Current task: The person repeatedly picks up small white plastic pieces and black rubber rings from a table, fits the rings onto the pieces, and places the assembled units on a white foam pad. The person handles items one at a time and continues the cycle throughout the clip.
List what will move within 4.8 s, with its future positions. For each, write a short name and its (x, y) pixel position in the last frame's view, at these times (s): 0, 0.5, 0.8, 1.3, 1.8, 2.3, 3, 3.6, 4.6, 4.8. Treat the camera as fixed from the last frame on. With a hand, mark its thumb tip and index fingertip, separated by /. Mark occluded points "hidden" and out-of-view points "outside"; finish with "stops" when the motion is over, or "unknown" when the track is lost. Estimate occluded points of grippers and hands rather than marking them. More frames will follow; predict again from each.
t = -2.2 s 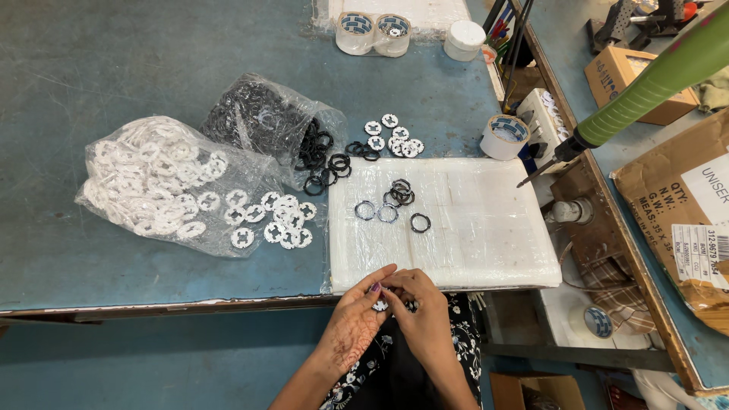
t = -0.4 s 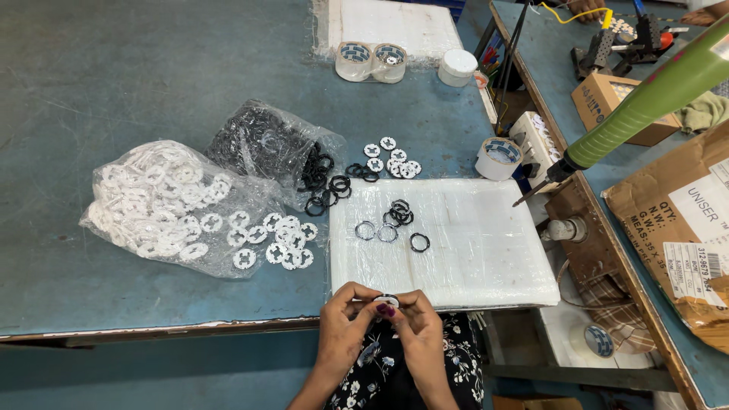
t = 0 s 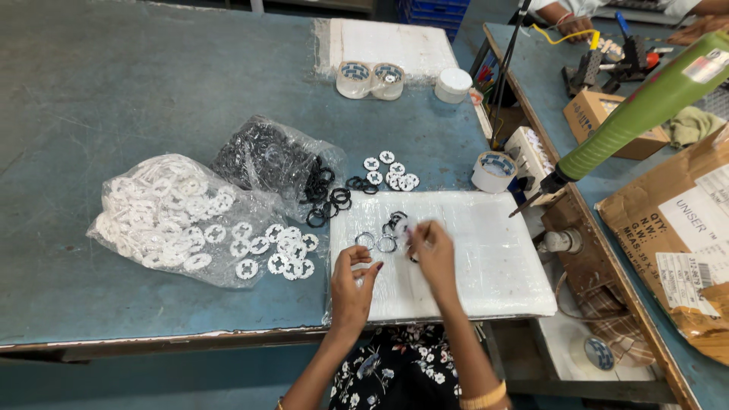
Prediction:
white slotted plastic disc: (411, 233) (406, 186) stops
white slotted plastic disc: (304, 269) (304, 269) (304, 269) (304, 269) (297, 269) (388, 285) (400, 285) (380, 313) stops
black ring: (399, 219) (399, 219) (404, 214) (328, 281) (256, 303) (328, 289) (362, 298) (377, 310) stops
left hand: (379, 266)/(367, 255) (368, 263)/(366, 251) (365, 266)/(364, 251) (323, 287)/(329, 273) (253, 308)/(261, 295) (306, 283)/(332, 281) (339, 291)/(367, 292) (357, 305)/(374, 301) (364, 309)/(381, 302) (374, 314)/(384, 301)
right hand: (406, 229)/(408, 232) (392, 214)/(401, 198) (403, 219)/(407, 215) (333, 270)/(331, 266) (296, 262)/(308, 259) (389, 277)/(380, 273) (395, 294)/(404, 271) (382, 330)/(386, 299) stops

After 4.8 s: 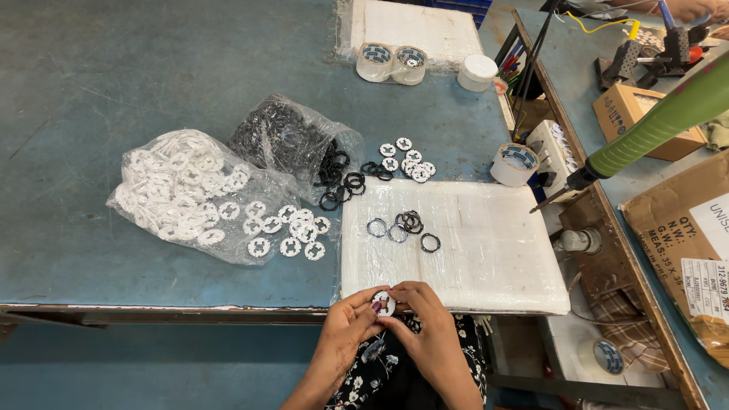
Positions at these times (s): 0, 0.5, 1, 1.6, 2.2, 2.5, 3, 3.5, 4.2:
white slotted plastic disc: (383, 304) (378, 303) (382, 308) (385, 307) (390, 302) (394, 282) (424, 167) (419, 174) (419, 174)
black ring: (383, 302) (378, 300) (383, 305) (386, 303) (391, 299) (394, 279) (424, 167) hidden hidden
black ring: hidden hidden hidden hidden hidden (371, 169) (371, 169) (372, 170) (367, 220)
pair of black rings: (383, 173) (383, 173) (383, 173) (383, 173) (383, 173) (383, 173) (383, 173) (380, 172) (384, 208)
left hand: (378, 302)/(389, 290) (375, 300)/(386, 289) (381, 308)/(387, 297) (380, 309)/(379, 301) (383, 308)/(382, 300) (387, 281)/(387, 278) (382, 237)/(379, 223) (380, 232)/(380, 226) (357, 225)/(366, 217)
right hand: (384, 320)/(391, 294) (389, 303)/(390, 293) (390, 309)/(392, 308) (391, 311)/(392, 312) (393, 310)/(397, 306) (399, 285)/(403, 282) (425, 154)/(431, 149) (366, 172)/(358, 157) (378, 228)/(371, 224)

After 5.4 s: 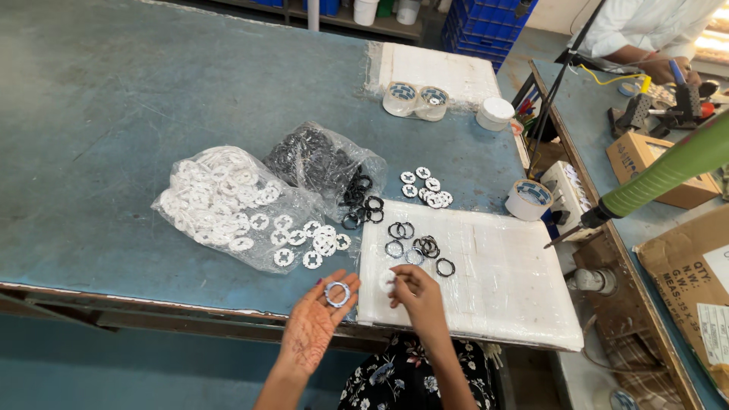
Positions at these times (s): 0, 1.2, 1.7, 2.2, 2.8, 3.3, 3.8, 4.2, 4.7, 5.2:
white slotted plastic disc: (388, 281) (412, 309) (400, 317) (394, 321) (393, 320) (392, 320) (393, 325) stops
black ring: (336, 294) (384, 313) (389, 318) (391, 320) (389, 318) (389, 319) (390, 324) stops
left hand: (321, 281)/(344, 275) (374, 303)/(394, 295) (378, 304)/(401, 295) (379, 306)/(404, 300) (392, 318)/(403, 297) (389, 320)/(396, 296) (389, 327)/(391, 320) (387, 327)/(390, 322) (373, 324)/(383, 322) (371, 322)/(383, 320)
right hand: (395, 278)/(390, 271) (418, 309)/(415, 301) (404, 316)/(403, 307) (396, 320)/(398, 307) (397, 323)/(399, 308) (397, 322)/(392, 319) (397, 329)/(396, 323) (398, 329)/(397, 321) (397, 329)/(403, 320) (394, 330)/(404, 319)

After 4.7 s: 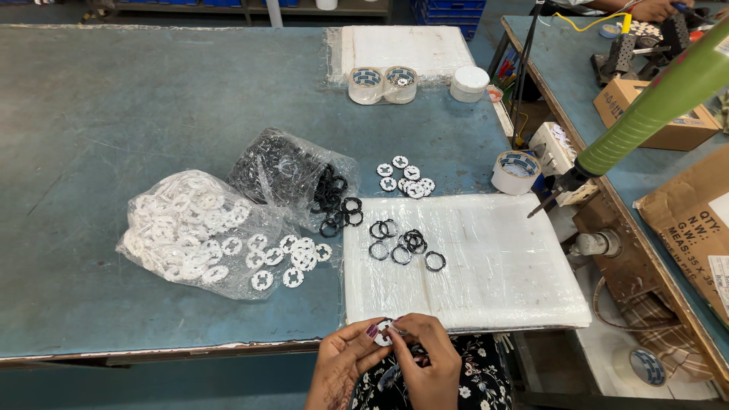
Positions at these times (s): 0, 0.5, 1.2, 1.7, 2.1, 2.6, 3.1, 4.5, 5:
white slotted plastic disc: (384, 331) (383, 334) (383, 340) (389, 344) (387, 346) (387, 340) (390, 328) (382, 186) (382, 186)
black ring: (385, 328) (384, 329) (383, 337) (389, 339) (388, 342) (387, 336) (390, 324) (382, 186) (382, 186)
left hand: (370, 331)/(381, 325) (368, 329)/(381, 323) (371, 336)/(382, 327) (385, 348)/(387, 334) (376, 347)/(381, 338) (379, 345)/(377, 339) (384, 333)/(381, 328) (393, 291)/(389, 276) (396, 292)/(393, 279)
right hand: (393, 335)/(397, 324) (390, 336)/(399, 323) (392, 341)/(393, 326) (397, 347)/(396, 337) (393, 347)/(395, 341) (396, 343)/(397, 335) (399, 332)/(398, 329) unknown

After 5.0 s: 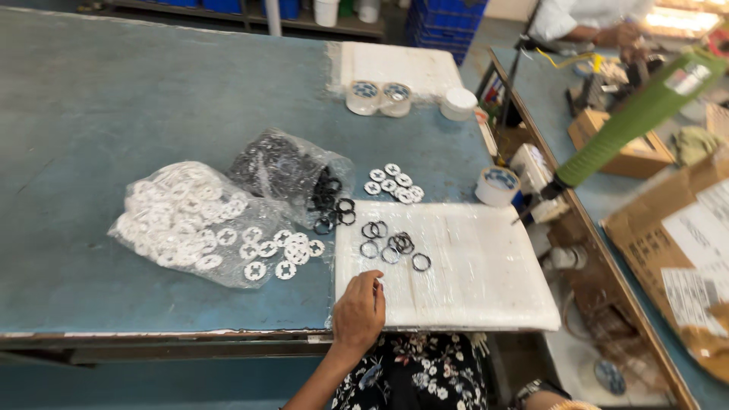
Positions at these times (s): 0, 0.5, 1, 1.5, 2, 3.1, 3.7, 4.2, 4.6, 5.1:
white slotted plastic disc: (316, 247) (316, 247) (316, 247) (316, 247) (316, 246) (394, 311) (377, 324) stops
black ring: (421, 262) (421, 262) (424, 261) (356, 279) (289, 304) (366, 316) (374, 323) stops
left hand: (380, 287)/(378, 275) (379, 283)/(377, 273) (372, 280)/(372, 272) (355, 285)/(367, 282) (290, 302)/(294, 287) (350, 305)/(376, 301) (360, 318)/(384, 311) (362, 321)/(386, 314) (364, 321)/(387, 313) (369, 321)/(387, 310)

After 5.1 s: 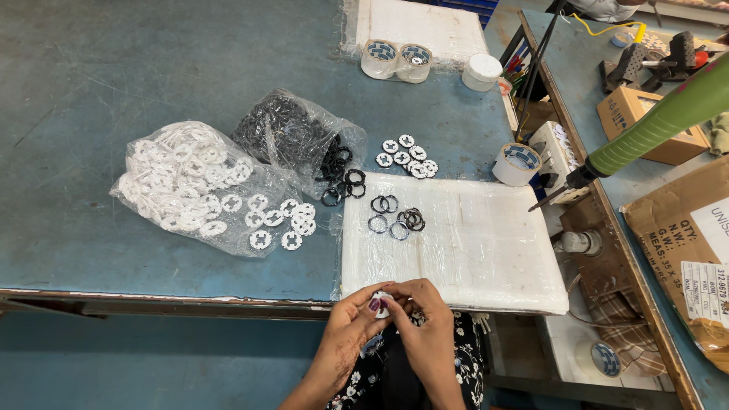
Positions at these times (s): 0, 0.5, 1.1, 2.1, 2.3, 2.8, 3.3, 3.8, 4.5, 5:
white slotted plastic disc: (380, 304) (372, 303) (371, 309) (396, 272) (389, 242) (431, 175) (406, 158) stops
white slotted plastic disc: hidden hidden hidden hidden hidden hidden (306, 227) (306, 227) (306, 218) (427, 265)
black ring: (379, 302) (372, 298) (371, 304) (396, 269) (389, 240) (431, 175) (406, 158) stops
black ring: hidden hidden hidden hidden hidden (415, 221) (420, 223) (395, 241) (396, 246) (388, 245)
left hand: (374, 298)/(392, 287) (365, 300)/(378, 286) (367, 303)/(368, 301) (394, 271)/(394, 267) (387, 246)/(385, 238) (368, 237)/(371, 226) (377, 239)/(381, 234) (388, 244)/(393, 234) (391, 247)/(394, 239) (377, 235)/(391, 235)
right hand: (388, 303)/(388, 289) (377, 305)/(380, 301) (383, 310)/(384, 305) (402, 277)/(403, 276) (396, 244)/(398, 245) (423, 170)/(423, 160) (412, 235)/(421, 212) (381, 247)/(367, 220) (301, 215)/(313, 219) (435, 272)/(432, 263)

